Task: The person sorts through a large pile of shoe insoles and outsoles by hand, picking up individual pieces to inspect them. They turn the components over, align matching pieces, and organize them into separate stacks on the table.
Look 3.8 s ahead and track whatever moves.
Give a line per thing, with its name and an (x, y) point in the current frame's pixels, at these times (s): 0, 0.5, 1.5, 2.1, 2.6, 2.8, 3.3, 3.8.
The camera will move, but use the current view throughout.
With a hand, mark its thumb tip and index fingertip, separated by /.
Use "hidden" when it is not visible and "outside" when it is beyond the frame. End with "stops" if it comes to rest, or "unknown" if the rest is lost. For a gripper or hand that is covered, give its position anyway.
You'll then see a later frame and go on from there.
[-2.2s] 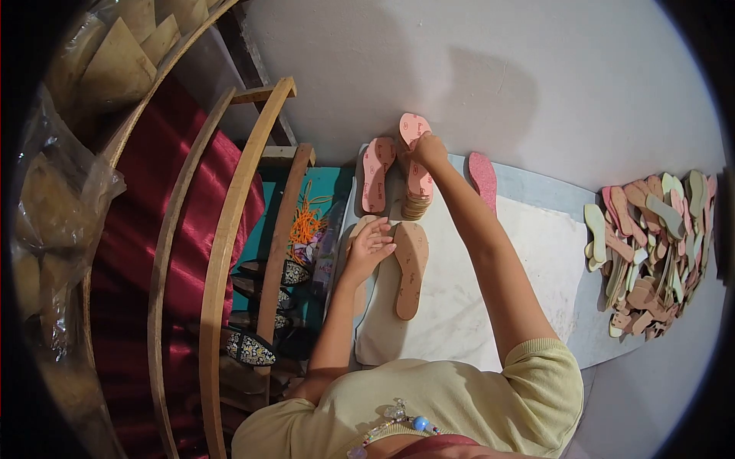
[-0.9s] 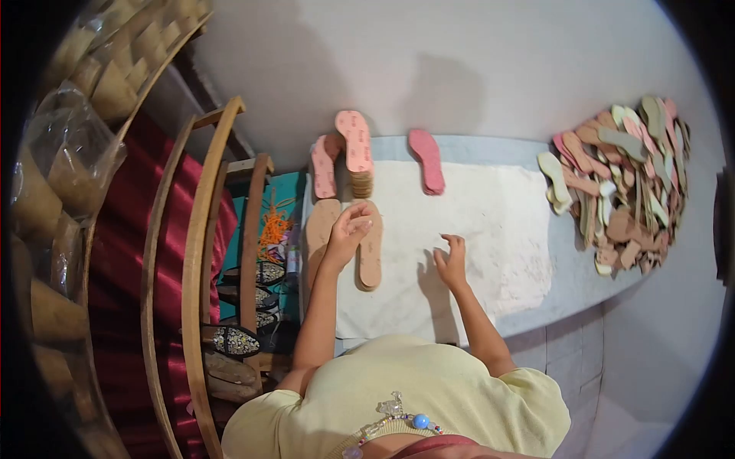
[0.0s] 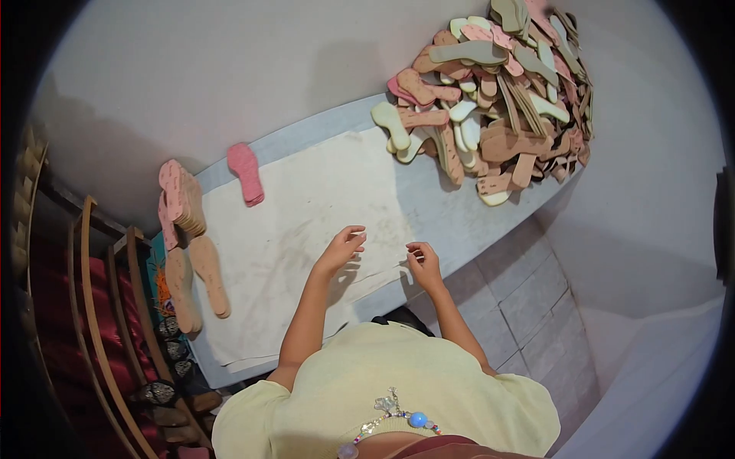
pink speckled insole: (425, 117) (425, 117) (442, 123) (421, 128) (413, 148) (421, 141) (404, 143) (391, 163)
pink speckled insole: hidden hidden hidden hidden hidden hidden (404, 141) (390, 163)
pink speckled insole: hidden hidden hidden hidden hidden hidden (403, 142) (388, 164)
cream and tan insole: (392, 125) (392, 125) (388, 122) (375, 169) (361, 159) (336, 163) (368, 156) (365, 183)
cream and tan insole: (411, 145) (411, 145) (419, 142) (406, 183) (395, 175) (375, 169) (390, 151) (375, 167)
left hand: (365, 235)/(363, 229) (420, 187)/(410, 188) (417, 144)/(412, 144) (404, 200)/(400, 192) (387, 200)/(381, 188) (367, 205)/(363, 192) (400, 203)/(381, 178) (403, 234)/(370, 200)
right hand: (410, 255)/(409, 247) (450, 157)/(453, 142) (450, 149)/(463, 141) (435, 149)/(447, 142) (426, 178)/(439, 158) (432, 165)/(445, 152) (407, 165)/(401, 164) (391, 215)/(384, 199)

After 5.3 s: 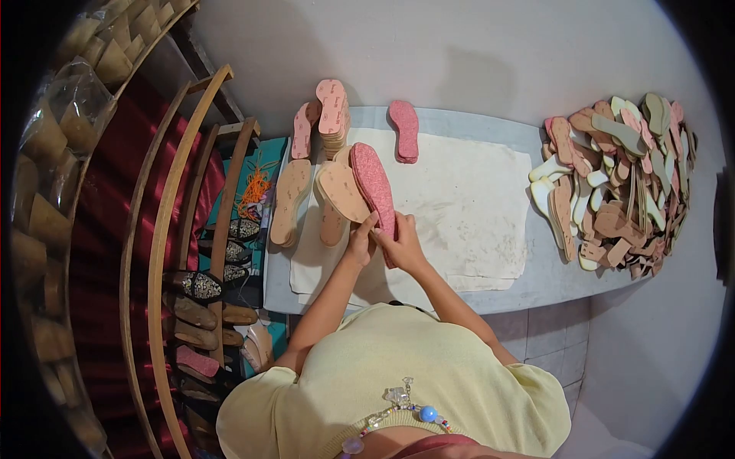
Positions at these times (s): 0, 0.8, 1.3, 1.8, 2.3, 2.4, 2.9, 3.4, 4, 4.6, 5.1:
pink speckled insole: (376, 197) (401, 159) (402, 117) (401, 118) (401, 119) (398, 115) (396, 110) hidden hidden hidden hidden
pink speckled insole: (372, 200) (353, 181) (351, 167) (352, 156) (353, 158) (351, 154) (357, 146) (403, 118) (403, 121) (395, 109) hidden
pink speckled insole: hidden hidden hidden hidden hidden hidden (353, 159) (352, 157) (351, 162) (356, 160) (404, 123)
cream and tan insole: (340, 197) (324, 182) (326, 174) (327, 169) (328, 169) (325, 166) (326, 159) (324, 156) (324, 161) (331, 163) (350, 176)
cream and tan insole: (349, 193) (332, 175) (333, 168) (335, 163) (334, 162) (332, 159) (335, 155) (330, 151) (330, 156) (338, 159) (357, 170)
left hand: (374, 213)/(373, 203) (356, 195)/(361, 191) (348, 182)/(359, 182) (353, 177)/(354, 172) (355, 179)/(355, 172) (354, 176)/(354, 169) (355, 167)/(348, 162) (346, 162)/(359, 163) (347, 171)/(357, 169) (362, 173)/(360, 168) (359, 169)/(367, 169)
right hand: (379, 233)/(392, 212) (399, 189)/(402, 188) (397, 136)/(413, 134) (395, 138)/(412, 132) (393, 137)/(413, 129) (388, 131)/(409, 120) (367, 181)/(368, 165) (400, 134)/(413, 132) (398, 133)/(412, 130) (364, 187)/(363, 157) (401, 143)/(417, 131)

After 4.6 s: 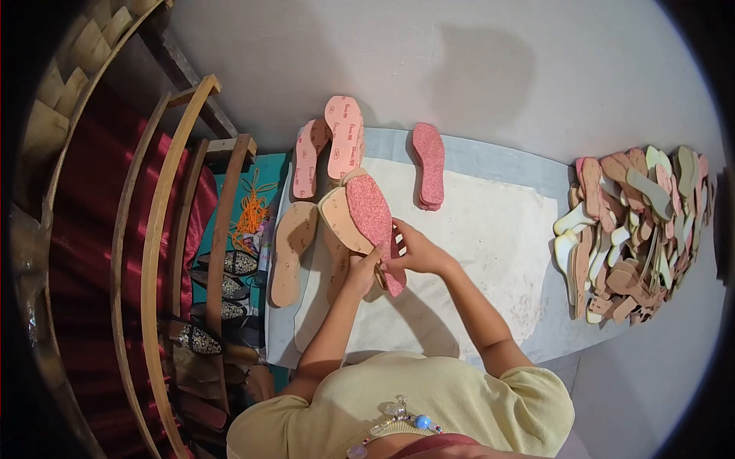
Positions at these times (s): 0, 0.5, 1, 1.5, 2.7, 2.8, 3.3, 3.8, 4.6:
pink speckled insole: (377, 232) (435, 172) (430, 161) stops
cream and tan insole: (343, 226) (367, 245) (369, 245) (371, 245) (286, 300) (279, 307) (269, 321) (302, 291) (286, 254)
cream and tan insole: (353, 220) (375, 237) (376, 238) (379, 237) (344, 255) stops
left hand: (383, 244)/(379, 232) (379, 239)/(388, 234) (377, 244)/(380, 230) (380, 244)/(382, 236) (279, 313)/(286, 305) (276, 320)/(282, 312) (285, 340)/(280, 327) (310, 317)/(279, 299) (291, 273)/(268, 262)
right hand: (385, 265)/(384, 221) (428, 196)/(448, 181) (423, 170)/(438, 164) (422, 167)/(437, 164) (330, 285)/(360, 263) (330, 279)/(360, 257) (326, 273)/(358, 254) (328, 276)/(364, 263) (380, 307)/(396, 290)

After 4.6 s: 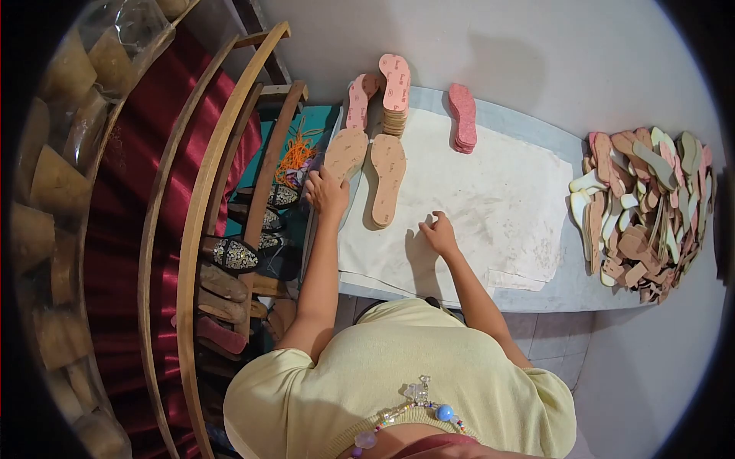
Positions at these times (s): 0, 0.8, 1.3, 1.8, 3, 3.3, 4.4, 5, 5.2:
cream and tan insole: (579, 210) (579, 210) (579, 210) (579, 210) (579, 210) (583, 216) (503, 221) (391, 177) (388, 174)
tan printed insole: (595, 232) (595, 232) (595, 232) (595, 232) (577, 226) (567, 227) (482, 237) (338, 236) (333, 238)
tan printed insole: hidden hidden hidden hidden (575, 215) (565, 214) (469, 228) (318, 230) (313, 229)
cream and tan insole: hidden hidden hidden hidden (570, 200) (558, 195) (457, 203) (293, 213) (288, 214)
left hand: (345, 182)/(324, 170) (346, 181)/(327, 168) (346, 183)/(324, 164) (458, 203)/(445, 182) (584, 232)/(582, 229) (574, 228)/(570, 225) (483, 254)/(485, 236) (342, 250)/(345, 232) (337, 253)/(340, 236)
right hand: (421, 225)/(435, 214) (417, 229)/(428, 218) (425, 236)/(432, 222) (546, 235)/(552, 227) (578, 249)/(578, 235) (587, 229)/(598, 217) (512, 225)/(516, 216) (381, 185)/(410, 178) (377, 181)/(405, 172)

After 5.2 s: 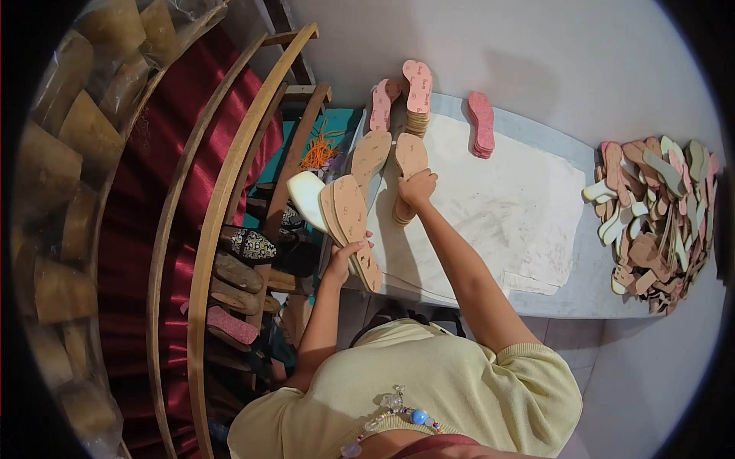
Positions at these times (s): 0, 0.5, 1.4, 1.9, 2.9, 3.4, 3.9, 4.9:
tan printed insole: (356, 229) (356, 221) (374, 195) (367, 164) (363, 164) (360, 159) hidden hidden
tan printed insole: (336, 220) (337, 213) (349, 188) (315, 206) (325, 214) (336, 198) (376, 172) (364, 165)
cream and tan insole: (312, 204) (312, 196) (325, 177) (287, 190) (302, 196) (296, 193) (324, 184) (307, 198)
left hand: (360, 244)/(362, 228) (360, 236)/(363, 220) (365, 200)/(361, 189) (307, 200)/(321, 195) (319, 208)/(330, 206) (325, 197)/(325, 194) (315, 190)/(340, 195) (304, 210)/(320, 211)
right hand: (399, 180)/(426, 173) (399, 181)/(426, 171) (375, 226)/(378, 215) (351, 169)/(384, 143) (344, 177)/(370, 151) (339, 219)/(342, 183) (361, 175)/(388, 160) (343, 168)/(376, 144)

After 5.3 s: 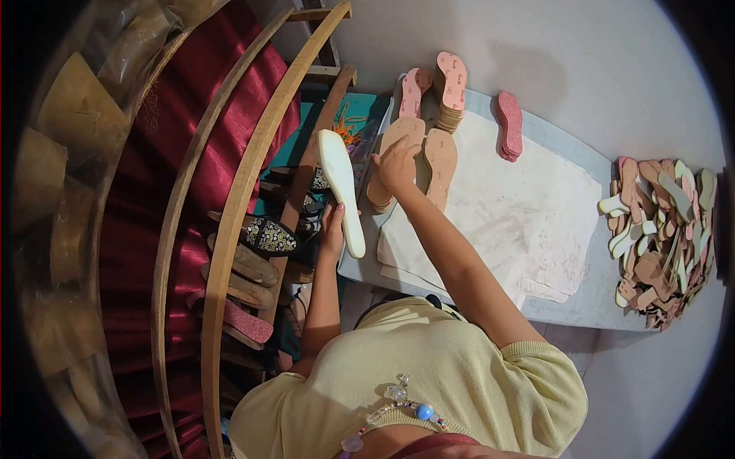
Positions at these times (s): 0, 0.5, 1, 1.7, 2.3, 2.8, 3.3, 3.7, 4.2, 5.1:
cream and tan insole: (342, 189) (351, 184) (395, 153) stops
pair of cream insoles: (625, 240) (625, 240) (625, 240) (625, 240) (625, 240) (625, 240) (625, 240) (625, 240) (627, 239) (600, 229)
left hand: (340, 204)/(350, 201) (352, 201)/(352, 189) (394, 168)/(377, 146) (402, 169)/(382, 150) (400, 178)/(381, 157) (403, 178)/(381, 155) (478, 194)/(471, 169) (561, 239)/(561, 226) (607, 252)/(607, 243) (603, 230)/(598, 231)
right hand: (375, 158)/(411, 137) (378, 155)/(416, 142) (445, 195)/(465, 183) (460, 210)/(476, 198) (466, 217)/(482, 205) (471, 224)/(487, 212) (522, 241)/(526, 234) (588, 262)/(590, 257) (620, 242)/(625, 250) (621, 223)/(618, 225)

